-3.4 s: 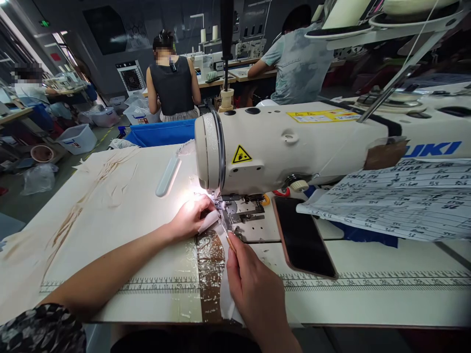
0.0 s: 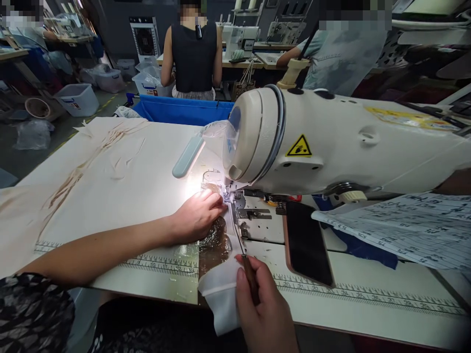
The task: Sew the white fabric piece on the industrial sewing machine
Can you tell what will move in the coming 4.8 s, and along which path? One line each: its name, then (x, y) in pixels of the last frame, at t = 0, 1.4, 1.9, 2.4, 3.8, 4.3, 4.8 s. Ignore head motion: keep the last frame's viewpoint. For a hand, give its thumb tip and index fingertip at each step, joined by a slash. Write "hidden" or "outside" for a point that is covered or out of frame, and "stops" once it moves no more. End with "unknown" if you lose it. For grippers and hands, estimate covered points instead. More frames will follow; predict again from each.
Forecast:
white fabric piece: (224, 279) (220, 257) (209, 260) (217, 241) (217, 237) stops
wooden-handled awl: (249, 271) (242, 249) (223, 259) (241, 242) (239, 233) stops
left hand: (219, 213)/(224, 213) (216, 214)/(222, 210) (228, 211)/(225, 212) (219, 200)/(218, 206) (223, 201)/(219, 206) (222, 201)/(219, 204) (222, 205)/(223, 203)
right hand: (240, 269)/(235, 260) (235, 248)/(232, 241) (215, 263)/(213, 248) (245, 246)/(241, 232) (246, 238)/(238, 226) (251, 241)/(239, 227) (248, 239)/(237, 226)

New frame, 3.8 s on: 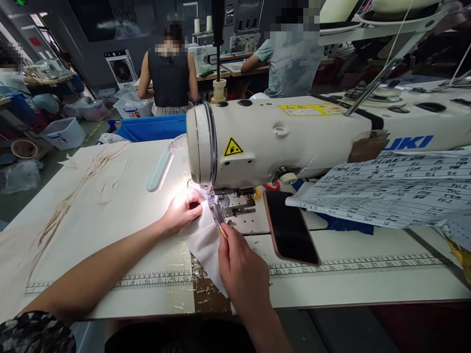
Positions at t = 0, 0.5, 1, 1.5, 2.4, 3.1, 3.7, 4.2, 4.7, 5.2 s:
white fabric piece: (206, 240) (205, 239) (204, 239) (204, 241) (211, 262) (214, 262) (216, 258) (211, 243) (204, 236) (207, 223)
wooden-handled awl: (222, 231) (223, 231) (222, 229) (223, 230) (235, 279) (232, 267) (227, 259) (220, 249) (217, 249) (244, 261)
left hand: (206, 204)/(204, 209) (205, 204)/(204, 208) (207, 208)/(208, 206) (204, 205)/(205, 209) (206, 226)/(213, 221) (206, 233)/(214, 215) (209, 244)/(215, 220) (208, 237)/(213, 219) (200, 219)/(208, 212) (207, 234)/(213, 223)
right hand: (227, 234)/(222, 225) (231, 236)/(222, 226) (228, 235)/(221, 225) (231, 233)/(222, 223) (237, 287)/(232, 272) (236, 274)/(230, 262) (234, 267)/(226, 255) (226, 254)/(218, 247) (218, 249)/(216, 244) (236, 260)/(234, 252)

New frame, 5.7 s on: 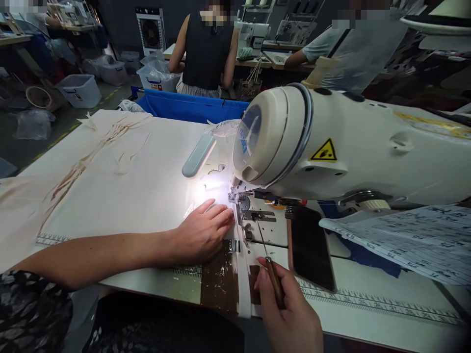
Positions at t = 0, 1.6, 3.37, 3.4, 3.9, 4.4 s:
white fabric piece: (218, 198) (215, 192) (211, 187) (211, 187) (213, 190) (205, 194)
wooden-handled awl: (272, 273) (231, 253) (251, 262) stops
left hand: (224, 234)/(230, 224) (226, 223)/(221, 222) unknown
right hand: (261, 269)/(257, 263) (229, 242)/(226, 232) (246, 261)/(243, 243) stops

